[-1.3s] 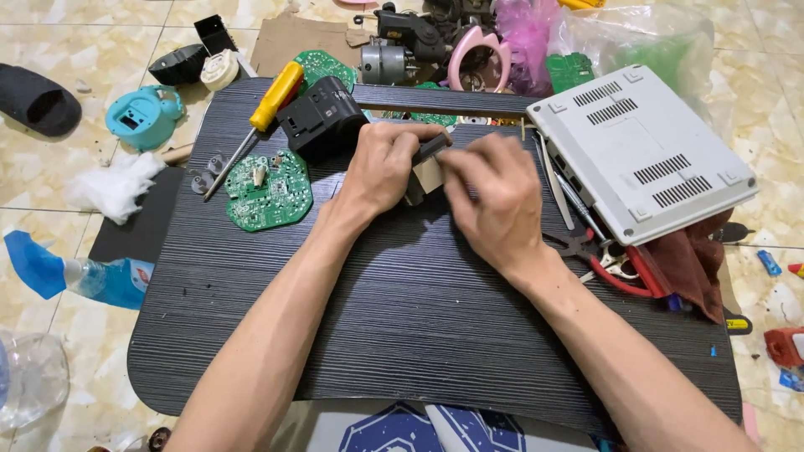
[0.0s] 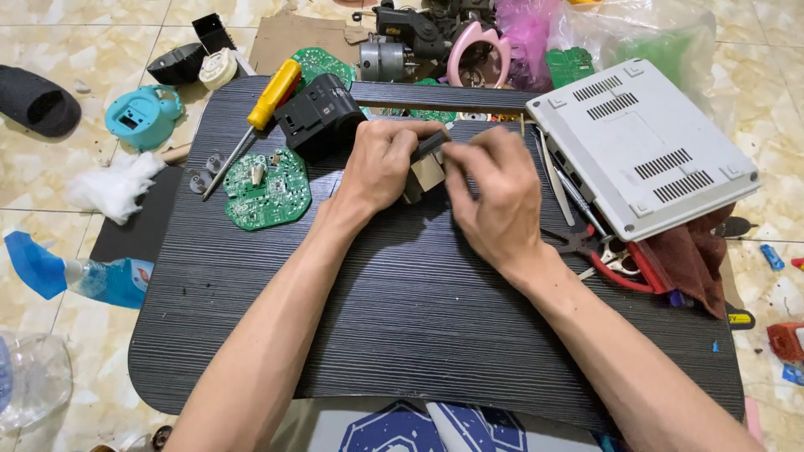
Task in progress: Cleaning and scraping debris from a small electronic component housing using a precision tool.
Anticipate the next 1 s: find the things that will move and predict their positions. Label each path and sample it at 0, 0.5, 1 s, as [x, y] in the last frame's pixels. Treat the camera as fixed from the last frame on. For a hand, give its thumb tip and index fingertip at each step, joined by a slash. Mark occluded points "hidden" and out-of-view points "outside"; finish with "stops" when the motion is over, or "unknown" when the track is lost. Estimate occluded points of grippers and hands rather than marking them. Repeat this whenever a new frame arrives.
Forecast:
left hand: [406, 139]/[447, 123] [408, 140]/[446, 125] [424, 123]/[447, 129]

